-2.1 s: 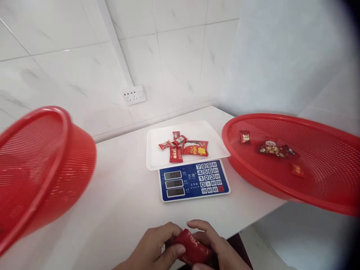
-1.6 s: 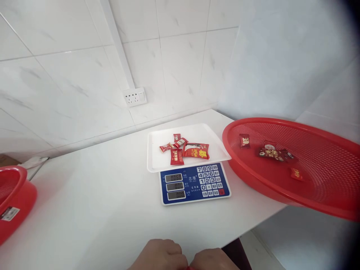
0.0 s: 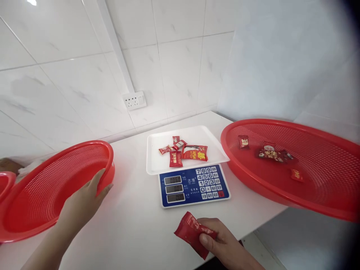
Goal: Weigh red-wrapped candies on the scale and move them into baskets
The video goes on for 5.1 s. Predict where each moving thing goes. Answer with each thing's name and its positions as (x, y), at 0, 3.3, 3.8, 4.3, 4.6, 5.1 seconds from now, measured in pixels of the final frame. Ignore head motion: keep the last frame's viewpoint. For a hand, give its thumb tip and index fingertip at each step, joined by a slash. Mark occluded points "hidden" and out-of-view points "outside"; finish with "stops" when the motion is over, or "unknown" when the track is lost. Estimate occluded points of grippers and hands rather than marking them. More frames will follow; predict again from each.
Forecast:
red patterned candy packet: (195, 233) hidden (193, 222) (192, 221) (189, 224) (183, 224)
large red and yellow packet: (195, 153) (195, 153) (180, 144) (122, 160) stops

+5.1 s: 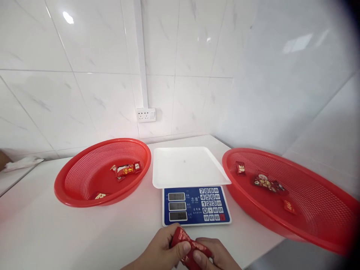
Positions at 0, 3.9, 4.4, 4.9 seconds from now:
red patterned candy packet: (188, 246) (177, 155) stops
left hand: (191, 241)/(184, 246) (165, 152)/(164, 149) (165, 153)/(164, 149) (168, 153)/(166, 150)
right hand: (189, 248)/(188, 267) (245, 195)/(231, 179) (267, 213)/(245, 188) (257, 199)/(246, 179)

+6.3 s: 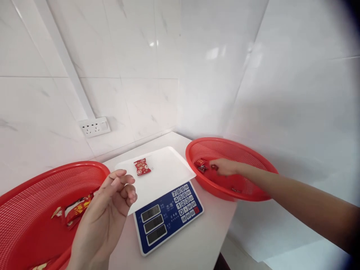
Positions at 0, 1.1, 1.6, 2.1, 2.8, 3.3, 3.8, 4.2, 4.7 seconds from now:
pair of dark red candies: (201, 165) (201, 165) (201, 165) (201, 165) (201, 165) (201, 165) (205, 166) (213, 152) (155, 166)
left hand: (120, 177)/(124, 173) (127, 176)/(126, 172) (129, 175)/(128, 174) (122, 180)/(125, 179) (111, 177)/(115, 177) (113, 176)/(114, 177) (113, 175)/(114, 174) (112, 177)/(115, 177) (107, 175)/(109, 173)

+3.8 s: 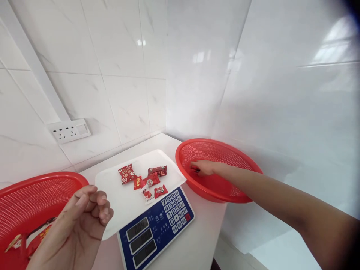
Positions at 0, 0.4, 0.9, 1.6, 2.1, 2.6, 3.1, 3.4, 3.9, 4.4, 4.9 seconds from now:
dark red flowered packet: (157, 171) (157, 171) (157, 171) hidden hidden (164, 171) (154, 168) (122, 205) (59, 204) (64, 208) (100, 211)
small square red candy: (160, 191) (160, 191) (160, 191) (160, 191) (160, 191) (160, 191) (160, 191) (160, 191) (160, 191) (155, 192) (140, 177)
pair of dark red candies: (195, 169) (202, 156) (139, 177) (136, 189) stops
left hand: (86, 193)/(88, 192) (81, 200)/(85, 198) (72, 198)/(76, 194) (69, 197)/(75, 192) (63, 198)/(69, 194) (61, 197)/(63, 196) (102, 198)/(110, 185) (128, 216)/(141, 205) (57, 191)/(67, 191) (66, 193)/(73, 197) (114, 205)/(115, 197)
right hand: (201, 177)/(194, 173) (200, 164)/(198, 157) (150, 172)/(146, 161) (141, 188)/(134, 182) (146, 176)/(134, 172) (165, 182)/(155, 173) (157, 185)/(153, 163) (131, 237)/(120, 203) (158, 198)/(154, 189) (153, 197)/(151, 195) (138, 189)/(137, 185)

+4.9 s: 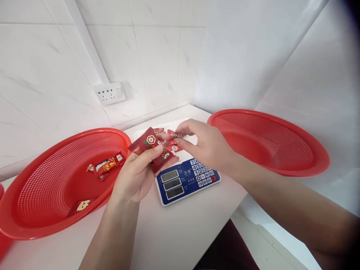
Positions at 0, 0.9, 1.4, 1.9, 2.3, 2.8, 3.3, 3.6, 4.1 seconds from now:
dark red flowered packet: (151, 148) (106, 143) (106, 142) (111, 144) (109, 144) (115, 144) (140, 148) (195, 170) (201, 179)
small square red candy: (174, 135) (120, 136) (119, 136) (123, 136) (122, 136) (130, 138) (155, 146) hidden hidden
left hand: (162, 144)/(164, 137) (113, 132)/(112, 128) (113, 132)/(110, 126) (117, 133)/(113, 127) (116, 133)/(113, 127) (120, 132)/(119, 128) (148, 136)/(155, 136) (206, 170)/(211, 166) (193, 160)/(190, 177)
right hand: (177, 140)/(176, 137) (180, 155)/(172, 156) (179, 134)/(175, 129) (153, 149)/(150, 144) (190, 119)/(191, 131) (231, 177)/(229, 193) (218, 178)/(211, 170) (199, 190)/(191, 189) (203, 186)/(207, 197)

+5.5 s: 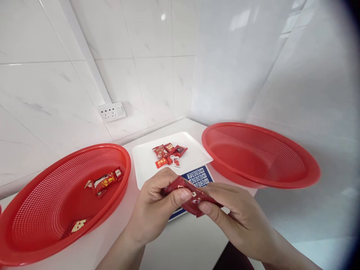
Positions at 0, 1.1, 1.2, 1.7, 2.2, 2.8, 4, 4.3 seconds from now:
dark red flowered packet: (191, 197) (200, 189) (201, 193) (202, 199) (204, 200) (238, 189) (243, 194) (206, 199)
small square red candy: hidden hidden hidden hidden hidden (147, 165) (144, 165) (171, 171)
left hand: (191, 187)/(194, 195) (198, 198)/(185, 205) (195, 195)/(185, 208) (198, 201)/(192, 211) (200, 199)/(191, 218) (149, 159)/(138, 141) (141, 159)/(148, 159) (195, 192)/(196, 175)
right hand: (199, 202)/(195, 211) (208, 185)/(202, 189) (210, 187)/(202, 187) (214, 188)/(208, 193) (213, 183)/(210, 194) (239, 164)/(233, 170) (235, 164)/(228, 172) (205, 177)/(200, 180)

